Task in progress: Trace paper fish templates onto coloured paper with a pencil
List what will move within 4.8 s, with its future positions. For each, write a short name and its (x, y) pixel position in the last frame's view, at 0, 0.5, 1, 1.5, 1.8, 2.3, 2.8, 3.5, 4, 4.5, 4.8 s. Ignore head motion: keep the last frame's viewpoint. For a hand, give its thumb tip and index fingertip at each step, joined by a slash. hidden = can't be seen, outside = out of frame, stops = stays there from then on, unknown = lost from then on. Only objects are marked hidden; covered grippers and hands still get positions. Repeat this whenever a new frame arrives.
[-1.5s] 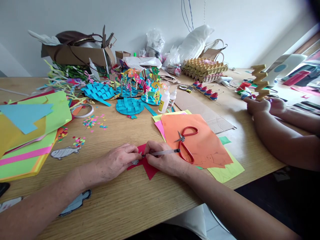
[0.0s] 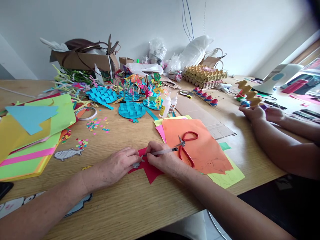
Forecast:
clear pen with black end: (162, 152) (161, 153) (163, 151) (160, 153) (158, 154) (158, 156) (156, 154) (156, 154) stops
left hand: (133, 163)/(140, 165) (134, 162)/(140, 165) (134, 162)/(141, 165) (134, 162)/(142, 164) (132, 161)/(141, 167) (130, 164)/(142, 166) (129, 167)/(143, 165) (128, 166)/(142, 165) (127, 167)/(141, 165) stops
right hand: (149, 155)/(149, 157) (149, 155)/(149, 156) (149, 154)/(149, 156) (146, 157)/(146, 158) (145, 158)/(144, 160) (144, 158)/(144, 160) (143, 157)/(142, 160) (142, 155)/(142, 158) (140, 157)/(139, 159) stops

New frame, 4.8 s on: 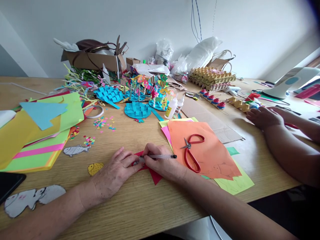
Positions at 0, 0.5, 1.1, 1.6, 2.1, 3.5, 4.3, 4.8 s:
clear pen with black end: (160, 157) (159, 155) (159, 155) (156, 155) (155, 155) (161, 163) (174, 160) (158, 166)
left hand: (131, 167)/(145, 165) (131, 167)/(145, 165) (131, 165)/(147, 163) (131, 166)/(145, 164) (132, 167)/(141, 167) (128, 155)/(138, 161) (136, 157)/(140, 167) (134, 156)/(138, 166)
right hand: (146, 158)/(145, 159) (145, 157)/(144, 159) (146, 159)/(144, 160) (144, 160)/(142, 161) (143, 162)/(140, 163) (146, 156)/(144, 158) (150, 158)/(149, 161) (143, 166)/(140, 169)

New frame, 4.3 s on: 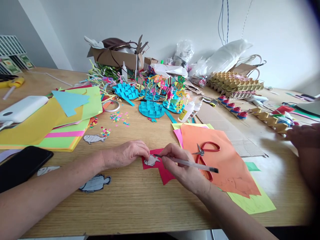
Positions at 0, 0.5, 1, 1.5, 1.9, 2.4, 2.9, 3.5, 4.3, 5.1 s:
clear pen with black end: (187, 163) (169, 167) (168, 168) (168, 169) (168, 169) (168, 169) (194, 188) (180, 196) (183, 198) (209, 174)
small white striped fish template: (151, 161) (149, 161) (147, 161) (147, 162) (147, 162) (147, 161) (151, 159) (152, 160) (75, 174) (75, 174)
left hand: (148, 154)/(150, 165) (146, 153)/(149, 163) (146, 154)/(149, 164) (146, 154)/(149, 164) (146, 154)/(148, 164) (146, 154)/(148, 164) (150, 165)/(154, 160) (151, 162)/(153, 158) (81, 155)/(86, 144) (140, 168)/(149, 172)
right hand: (163, 158)/(162, 161) (154, 164)/(150, 167) (152, 164)/(149, 166) (152, 165)/(149, 167) (152, 165)/(149, 168) (153, 166)/(150, 169) (172, 167)/(166, 169) (171, 175)/(162, 177) (170, 174)/(163, 174) (180, 158)/(178, 159)

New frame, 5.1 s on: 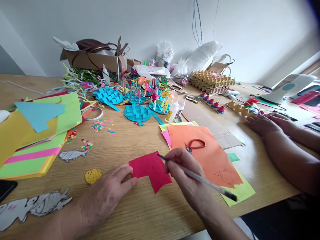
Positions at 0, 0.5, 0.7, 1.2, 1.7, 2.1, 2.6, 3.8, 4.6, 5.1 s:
clear pen with black end: (196, 177) (168, 182) (165, 181) (164, 182) (161, 182) (160, 182) (159, 183) (171, 177) stops
red paper piece: (151, 168) (146, 164) stops
left hand: (129, 181)/(139, 182) (128, 180)/(144, 173) (127, 182)/(144, 175) (128, 183)/(142, 175) (129, 182)/(139, 174) (130, 180)/(139, 174) (129, 180)/(139, 173) (131, 180)/(138, 176) (130, 180)/(139, 179) (130, 182)/(139, 180)
right hand: (168, 163)/(166, 165) (154, 173)/(148, 171) (152, 173)/(147, 169) (151, 171)/(145, 171) (149, 172)/(143, 173) (148, 173)/(142, 174) (148, 172)/(142, 173) (155, 169)/(151, 170) (151, 174)/(148, 176) (150, 174)/(147, 177)

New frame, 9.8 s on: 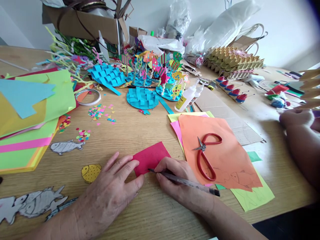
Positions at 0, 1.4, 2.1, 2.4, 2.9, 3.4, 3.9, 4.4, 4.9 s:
clear pen with black end: (184, 181) (186, 181) (183, 181) (184, 181) (184, 180) (185, 179) (185, 179) (186, 179) (206, 186)
right hand: (160, 173)/(158, 177) (162, 173)/(158, 176) (160, 172)/(158, 176) (161, 173)/(158, 176) (161, 172)/(158, 176) (161, 172)/(159, 175) (162, 171)/(160, 175) (162, 171)/(161, 175) (166, 170)/(166, 178)

